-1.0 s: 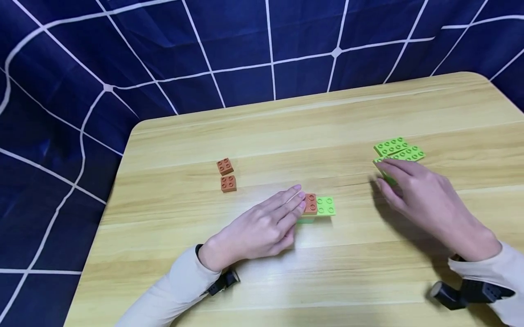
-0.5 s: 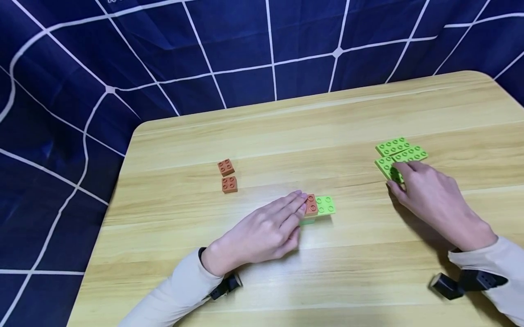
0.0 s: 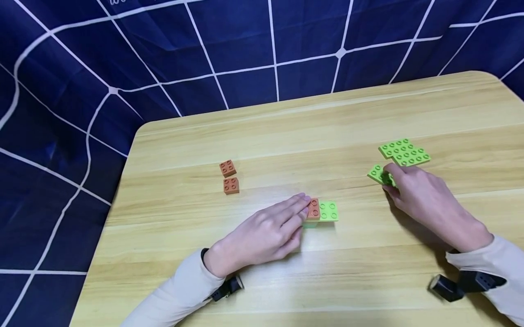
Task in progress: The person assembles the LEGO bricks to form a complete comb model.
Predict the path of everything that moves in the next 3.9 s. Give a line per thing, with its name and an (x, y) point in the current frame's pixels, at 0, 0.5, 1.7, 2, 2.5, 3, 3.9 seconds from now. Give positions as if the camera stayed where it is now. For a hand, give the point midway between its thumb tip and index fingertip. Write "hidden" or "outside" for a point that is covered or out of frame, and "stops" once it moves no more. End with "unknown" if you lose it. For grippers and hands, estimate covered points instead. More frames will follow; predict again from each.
lime green 2x4 plate: (383, 176) (372, 175) (323, 196) (322, 195) (318, 204) stops
left hand: (314, 223) (313, 223) (311, 221) (310, 217) (308, 212) (311, 216) (311, 219)
right hand: (397, 181) (383, 179) (337, 203) (338, 202) (333, 210) stops

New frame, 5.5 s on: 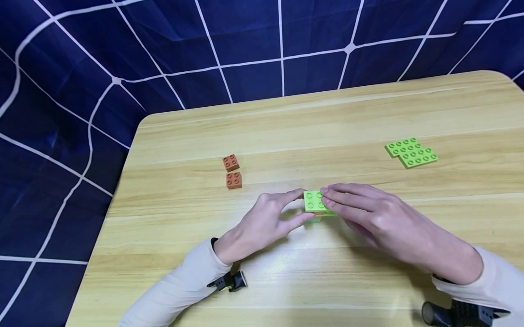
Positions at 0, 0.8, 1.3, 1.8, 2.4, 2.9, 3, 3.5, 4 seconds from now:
left hand: (322, 208) (319, 204) (322, 215) (318, 216) (320, 217) (276, 182) (260, 177) (245, 181) (241, 183)
right hand: (341, 210) (341, 211) (342, 212) (341, 210) (351, 211) stops

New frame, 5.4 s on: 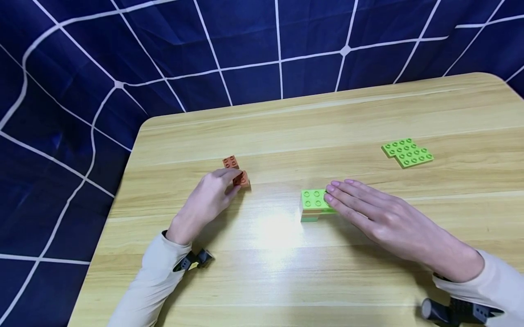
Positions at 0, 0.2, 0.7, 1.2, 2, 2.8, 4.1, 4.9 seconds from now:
orange 2x2 brick: (241, 179) (246, 180) (269, 185) (286, 190) (299, 193) (314, 197) stops
left hand: (248, 180) (253, 183) (277, 188) (294, 193) (308, 198) (322, 201) (315, 207) (318, 208)
right hand: (349, 205) (348, 206) (349, 208) (351, 207) (350, 208) (349, 207) (338, 211) (338, 210)

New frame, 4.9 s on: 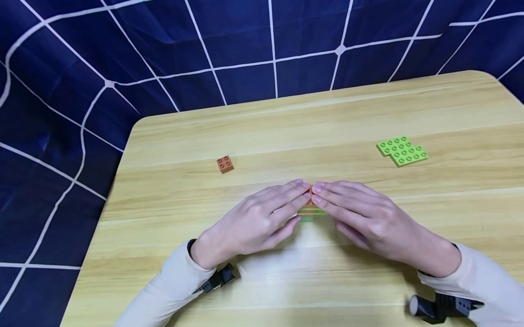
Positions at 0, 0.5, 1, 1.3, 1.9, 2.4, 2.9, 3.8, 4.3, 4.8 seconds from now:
lime green 2x4 plate: (409, 155) (409, 155) (409, 155) (407, 156) (406, 160) (398, 161) (388, 166) (382, 169) (374, 172) (368, 178)
right hand: (333, 211) (355, 181) (427, 150) (427, 157) (418, 157) (414, 161) (403, 165) (396, 166) (391, 171) (387, 174)

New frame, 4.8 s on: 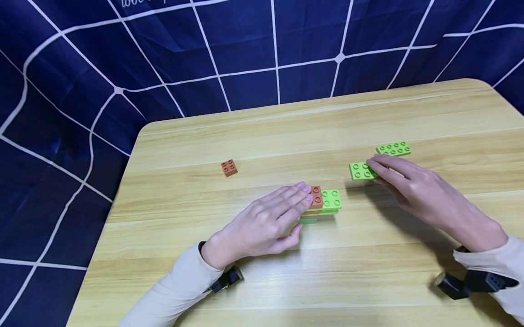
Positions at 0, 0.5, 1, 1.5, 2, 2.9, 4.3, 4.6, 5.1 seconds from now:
lime green 2x4 plate: (368, 170) (360, 174) (353, 176) (343, 183) (336, 189) (326, 191) (322, 192) stops
left hand: (315, 214) (315, 213) (316, 214) (316, 215) (313, 208) (305, 200) (312, 203) stops
right hand: (386, 173) (380, 176) (370, 177) (362, 185) (354, 192) (343, 194) (337, 198) stops

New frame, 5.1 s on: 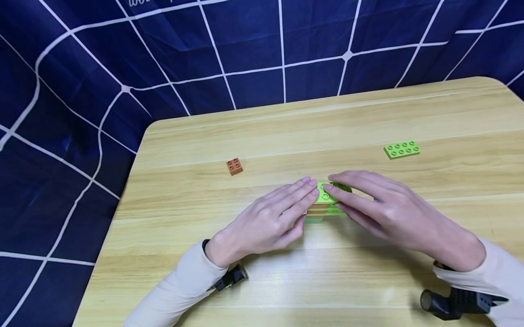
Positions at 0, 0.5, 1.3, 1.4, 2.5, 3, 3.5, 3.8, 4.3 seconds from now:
left hand: (319, 206) (317, 206) (316, 206) (316, 206) (318, 205) (319, 206) (305, 192) (261, 165) (241, 171)
right hand: (342, 198) (344, 201) (343, 202) (343, 202) (343, 202) (346, 204) (351, 203) (352, 202) (356, 199)

